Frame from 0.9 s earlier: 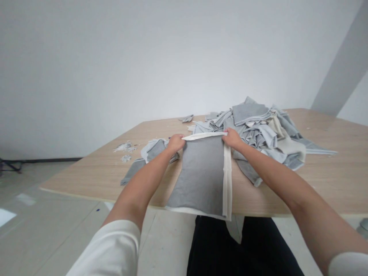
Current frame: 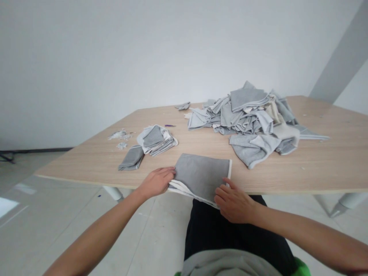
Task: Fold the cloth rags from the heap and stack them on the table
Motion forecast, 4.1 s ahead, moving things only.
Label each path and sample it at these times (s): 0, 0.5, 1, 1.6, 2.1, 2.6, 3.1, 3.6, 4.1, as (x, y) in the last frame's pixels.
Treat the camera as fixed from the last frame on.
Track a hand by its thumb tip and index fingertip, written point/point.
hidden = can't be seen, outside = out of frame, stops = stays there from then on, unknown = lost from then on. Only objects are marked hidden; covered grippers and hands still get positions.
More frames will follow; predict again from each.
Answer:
grey cloth with cream edging: (201, 176) (202, 176) (201, 174) (201, 170) (207, 175) (204, 175) (204, 179) (205, 183) (204, 184)
left hand: (168, 181)/(175, 180) (180, 199)/(188, 183) (180, 196)/(189, 190) (202, 201)/(206, 191) (189, 195)/(195, 177) (179, 193)/(188, 189) (179, 202)/(184, 196) (175, 196)/(188, 182) (175, 192)/(189, 180)
right hand: (221, 205)/(220, 204) (214, 205)/(207, 196) (224, 193)/(216, 186) (202, 171)/(207, 160) (196, 180)/(187, 171) (211, 201)/(203, 189) (219, 210)/(213, 204) (233, 199)/(218, 193) (232, 193)/(218, 180)

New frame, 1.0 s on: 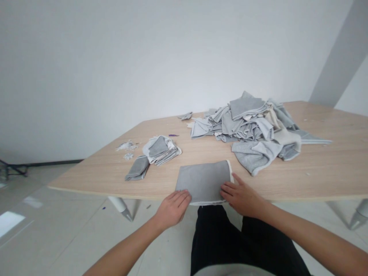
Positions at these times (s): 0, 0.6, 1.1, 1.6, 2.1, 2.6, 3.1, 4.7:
grey cloth with cream edging: (205, 182) (205, 179) (211, 183) (208, 183) (208, 187) (209, 192) (208, 193) (205, 170)
left hand: (185, 205)/(193, 199) (206, 210)/(210, 200) (194, 205)/(199, 186) (184, 202)/(193, 197) (184, 211)/(189, 205) (180, 206)/(193, 190) (179, 202)/(193, 189) (188, 175)/(186, 184)
right hand: (229, 201)/(220, 195) (206, 180)/(210, 168) (200, 189)/(191, 179) (215, 210)/(207, 197) (224, 219)/(218, 213) (238, 207)/(223, 201) (236, 201)/(222, 188) (222, 171)/(224, 180)

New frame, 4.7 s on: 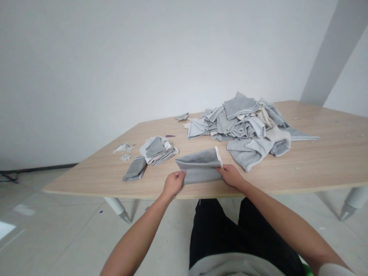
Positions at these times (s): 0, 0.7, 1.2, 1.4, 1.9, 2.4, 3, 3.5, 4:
grey cloth with cream edging: (201, 167) (202, 168) (204, 195) (202, 178) (202, 170) (204, 171) (207, 172) (207, 181) (209, 182)
left hand: (184, 172)/(183, 181) (185, 183)/(188, 175) (187, 205)/(189, 200) (186, 186)/(187, 185) (185, 177)/(182, 172) (194, 164)/(189, 171) (197, 168)/(198, 161) (188, 175)/(191, 168) (195, 178)/(195, 170)
right hand: (217, 168)/(219, 176) (219, 178)/(216, 178) (227, 203)/(216, 200) (219, 184)/(216, 185) (216, 172)/(224, 170) (216, 169)/(223, 176) (219, 171)/(220, 171) (223, 187)/(217, 179) (223, 176)/(220, 177)

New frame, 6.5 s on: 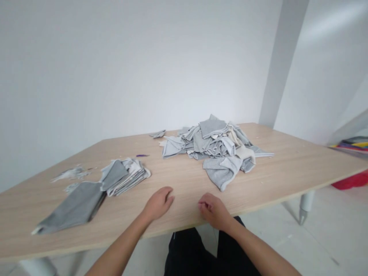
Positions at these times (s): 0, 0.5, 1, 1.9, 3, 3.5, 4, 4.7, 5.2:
light grey cloth rag: (222, 170) (220, 172) (196, 217) (190, 203) hidden (143, 262) (154, 271) (146, 205) (147, 201)
left hand: (172, 196)/(173, 191) (176, 196)/(176, 191) (190, 204)/(193, 203) (121, 184)/(122, 184) unknown
right hand: (201, 207)/(199, 208) (222, 172)/(225, 176) (191, 231)/(190, 232) (247, 183)/(242, 190) unknown

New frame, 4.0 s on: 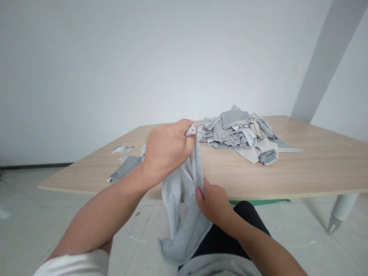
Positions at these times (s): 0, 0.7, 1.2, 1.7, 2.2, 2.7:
light grey cloth rag: (184, 201) (178, 165) (178, 164) (184, 164) (190, 166) (202, 148)
left hand: (193, 129)/(191, 133) (127, 87)/(119, 106) (121, 93)/(114, 110) (120, 94)/(116, 112) (134, 109)/(137, 115) (155, 110)/(152, 111)

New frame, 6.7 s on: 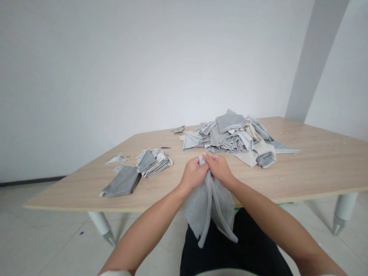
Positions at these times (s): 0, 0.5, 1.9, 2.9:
light grey cloth rag: (209, 203) (212, 203) (217, 210) (197, 158)
left hand: (209, 165)/(211, 168) (214, 175)/(215, 164) unknown
right hand: (204, 155)/(208, 168) (211, 155)/(214, 159) (228, 172)/(233, 173) (233, 116)/(233, 118)

